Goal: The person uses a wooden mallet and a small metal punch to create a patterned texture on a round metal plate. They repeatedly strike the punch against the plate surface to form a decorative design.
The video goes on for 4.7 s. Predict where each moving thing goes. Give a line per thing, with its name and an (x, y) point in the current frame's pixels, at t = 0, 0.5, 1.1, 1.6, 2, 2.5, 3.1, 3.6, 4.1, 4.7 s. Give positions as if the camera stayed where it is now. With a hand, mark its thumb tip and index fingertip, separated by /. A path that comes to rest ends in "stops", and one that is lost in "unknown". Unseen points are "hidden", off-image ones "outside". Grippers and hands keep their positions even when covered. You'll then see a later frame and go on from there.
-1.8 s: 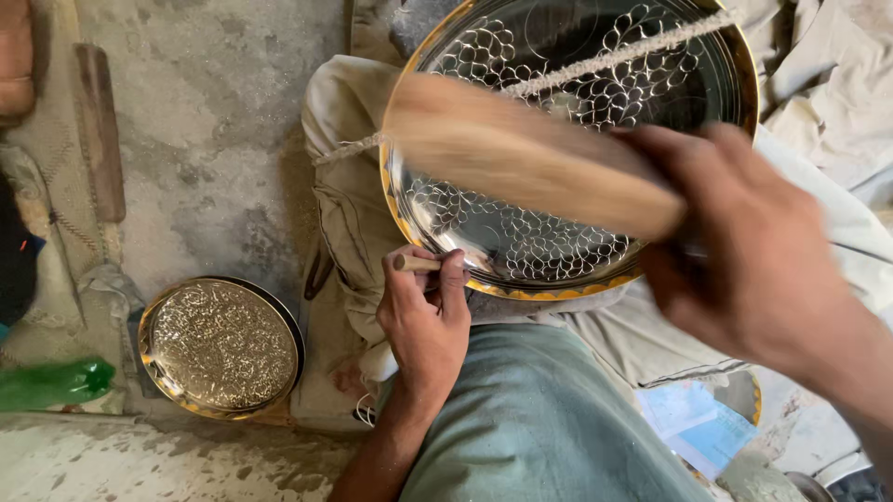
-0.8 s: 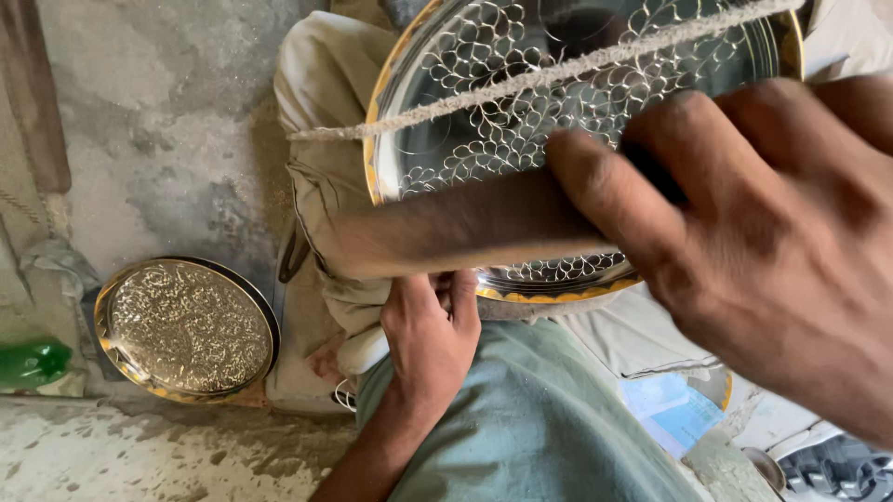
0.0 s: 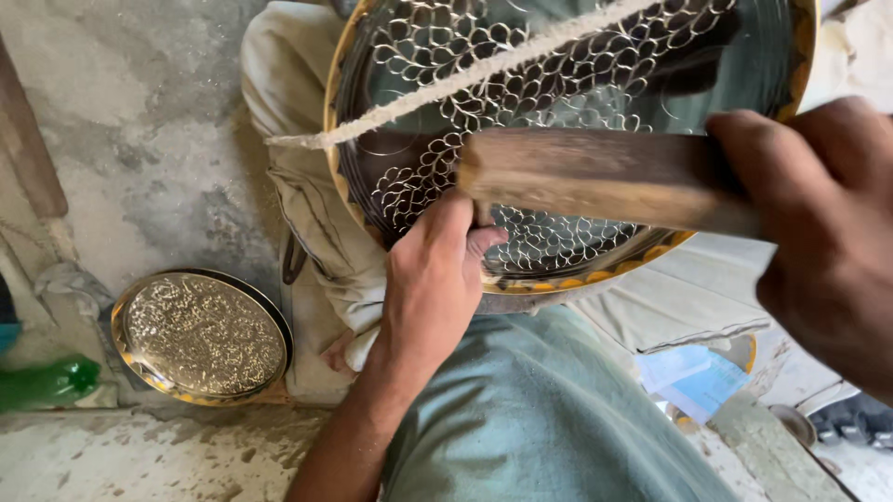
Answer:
wooden block mallet: (628, 179) (705, 180) (511, 197) (493, 182) (543, 180) (563, 108) (668, 253) (693, 299) (713, 122) (552, 205)
small metal punch: (483, 216) (524, 201) (444, 248) (446, 239) (447, 232) (449, 224) (544, 224) (562, 231) (491, 206) hidden
left hand: (497, 226)/(480, 192) (509, 220)/(520, 196) (471, 246)/(441, 235) (462, 246)/(436, 248) (482, 238)/(458, 244) (484, 233)/(458, 237) (523, 235)/(544, 212) (531, 238)/(560, 224) (510, 232)/(489, 201) (481, 238)/(450, 234)
right hand: (798, 213)/(736, 119) (766, 267)/(786, 187) (628, 199)/(560, 97) (701, 177)/(604, 68) (700, 167)/(617, 82) (746, 158)/(710, 32) (754, 315)/(761, 256) (706, 357)/(745, 313) (749, 224)/(791, 145) (686, 212)/(642, 137)

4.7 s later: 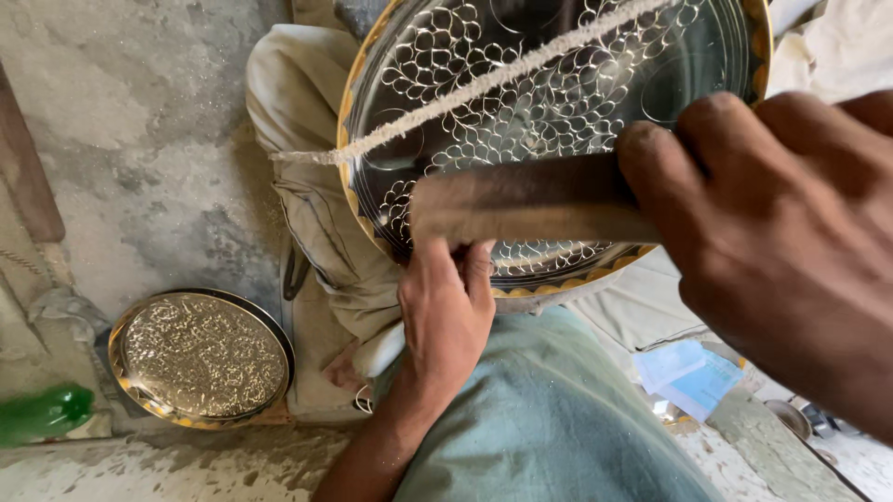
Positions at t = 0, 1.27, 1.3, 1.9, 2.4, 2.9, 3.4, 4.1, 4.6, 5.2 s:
large round metal plate with gold rim: (553, 112) (553, 112) (553, 112) (553, 112) (534, 154) (525, 124) stops
wooden block mallet: (558, 199) (673, 239) (684, 248) (695, 280) (731, 117) (746, 266) (758, 142) (737, 295) (690, 343) (686, 258)
small metal punch: hidden (536, 224) (543, 221) (289, 219) (285, 165) (520, 214) (536, 205) (614, 257) (623, 297) (572, 238)
left hand: (487, 239)/(457, 236) (533, 239)/(545, 210) (533, 240)/(550, 212) (329, 233)/(300, 209) (311, 184)/(280, 154) (544, 234)/(533, 196) (567, 237)/(541, 214) (583, 262)/(620, 246) (588, 266)/(632, 285) (572, 261)/(582, 224)
right hand: (682, 199)/(638, 133) (773, 283)/(772, 218) (774, 293)/(777, 228) (647, 296)/(660, 276) (679, 191)/(750, 146) (676, 289)/(718, 268) (756, 237)/(831, 175) (718, 354)/(744, 319) (671, 357)/(716, 346) (729, 328)/(748, 272)

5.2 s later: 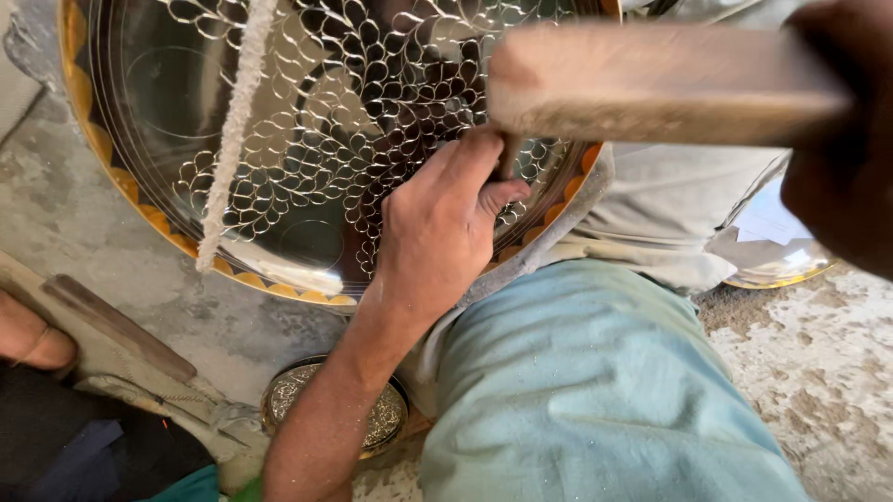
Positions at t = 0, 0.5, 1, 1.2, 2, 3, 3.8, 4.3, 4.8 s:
wooden block mallet: (677, 84) (694, 26) (584, 82) (628, 61) (754, 160) (583, 13) (723, 13) (833, 98) (840, 102)
small metal punch: (508, 156) (418, 171) (450, 200) (477, 171) (601, 166) (427, 177) (506, 137) (551, 132) (570, 142)
left hand: (528, 179)/(505, 135) (464, 170)/(437, 174) (489, 177)/(453, 156) (513, 174)/(480, 115) (549, 167)/(591, 152) (470, 175)/(442, 179) (523, 170)/(508, 119) (522, 142)/(574, 90) (517, 160)/(565, 118)
right hand: (792, 137)/(773, 47) (789, 75)/outside (789, 21)/outside (842, 27)/outside (744, 189)/(799, 130) (759, 50)/outside (851, 45)/outside (755, 186)/(808, 144) (754, 164)/(778, 120)

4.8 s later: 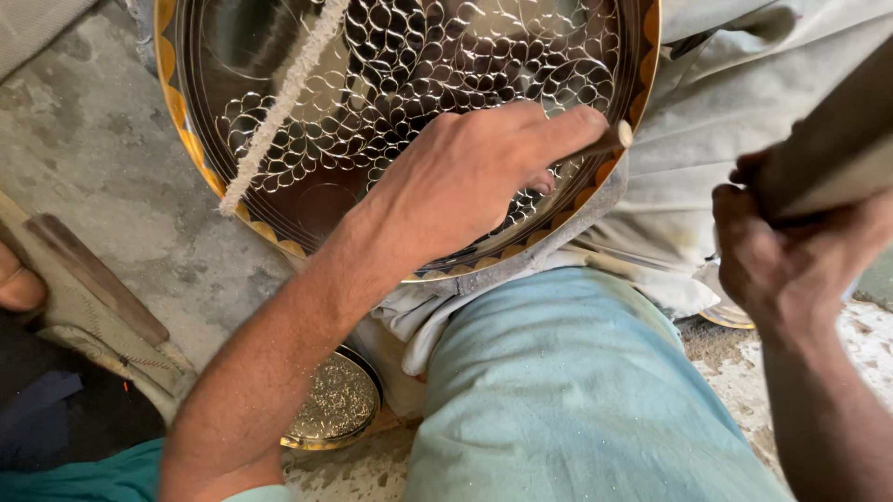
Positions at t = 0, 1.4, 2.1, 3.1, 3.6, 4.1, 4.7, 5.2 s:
wooden block mallet: (837, 146) (533, 35) (887, 84) (522, 76) (384, 201) (688, 34) (645, 68) (469, 128)
small metal punch: (593, 145) (421, 179) (553, 124) hidden hidden (502, 124) (508, 134) (409, 184)
left hand: (540, 156)/(593, 121) (466, 173)/(430, 175) (530, 160)/(547, 107) (446, 180)/(400, 167) (464, 195)/(447, 182) (494, 153)/(493, 113) (488, 153)/(506, 118) (454, 184)/(424, 179)
right hand: (753, 195)/(781, 154) (724, 49)/outside (786, 142)/(843, 61) (730, 55)/outside (630, 100)/(453, 26) (810, 73)/outside (755, 89)/(753, 42) (680, 134)/(609, 60)

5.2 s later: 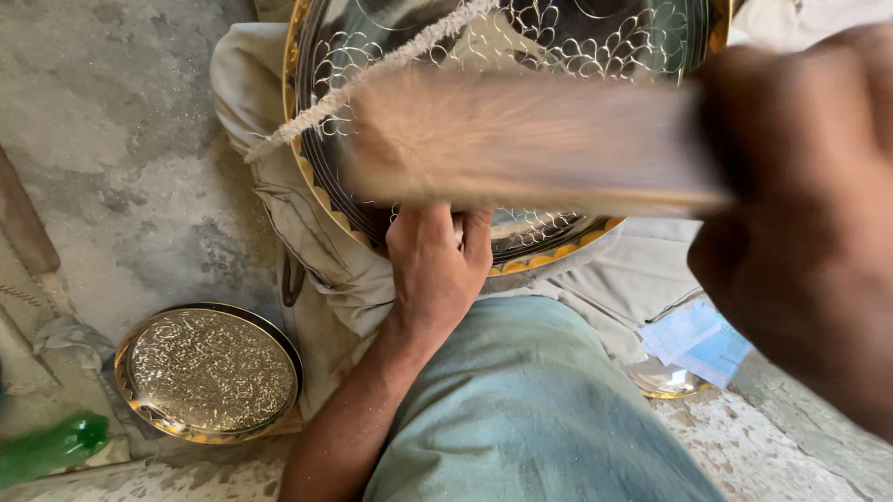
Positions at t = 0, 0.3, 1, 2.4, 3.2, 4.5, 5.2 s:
wooden block mallet: (551, 144) (739, 121) (447, 113) (359, 127) (682, 140) (569, 135) (473, 115)
small metal punch: (461, 177) (398, 187) (434, 181) hidden (538, 159) hidden hidden
left hand: (491, 192)/(470, 178) (446, 184)/(413, 163) (473, 178)/(441, 185) (462, 203)/(450, 233) (540, 172)/(550, 131) (496, 185)/(472, 173) (476, 190)/(441, 179)
right hand: (728, 201)/(699, 126) (748, 205)/(768, 138) (604, 121)/(575, 49) (694, 118)/(623, 36) (774, 164)/(787, 118) (752, 160)/(706, 92) (640, 150)/(592, 26)

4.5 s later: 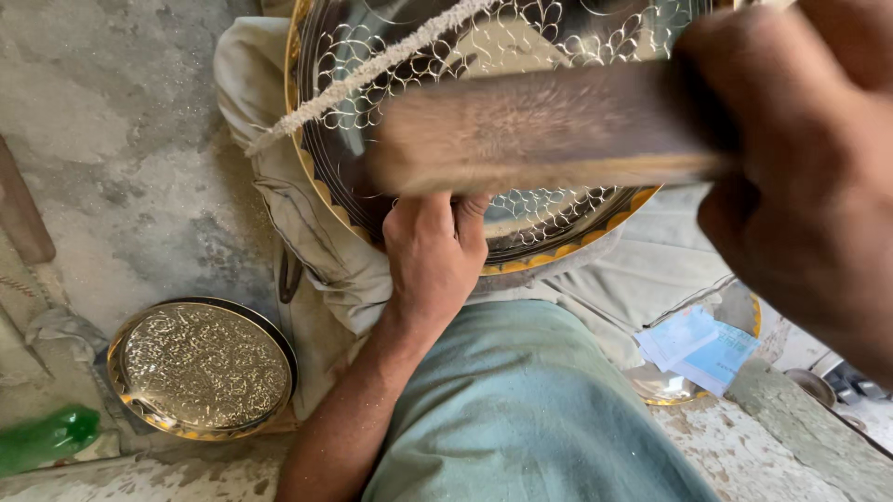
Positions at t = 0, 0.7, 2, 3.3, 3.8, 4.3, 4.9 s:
large round metal plate with gold rim: (508, 72) (508, 72) (508, 72) (486, 106) (489, 110) (485, 99) (485, 99)
wooden block mallet: (565, 128) (469, 103) (628, 115) (553, 294) (553, 294) (553, 294) (647, 277)
small metal punch: hidden hidden (492, 162) (298, 199) (247, 152) (210, 198) (601, 159)
left hand: (493, 180)/(470, 167) (473, 185)/(438, 173) (514, 170)/(508, 137) (324, 201)/(295, 162) (282, 156)/(247, 103) (263, 207)/(210, 165) (596, 195)/(620, 141)
right hand: (744, 155)/(700, 86) (633, 139)/(585, 10) (761, 123)/(785, 63) (616, 188)/(634, 177) (683, 101)/(720, 44) (678, 180)/(681, 165) (627, 299)/(671, 234)

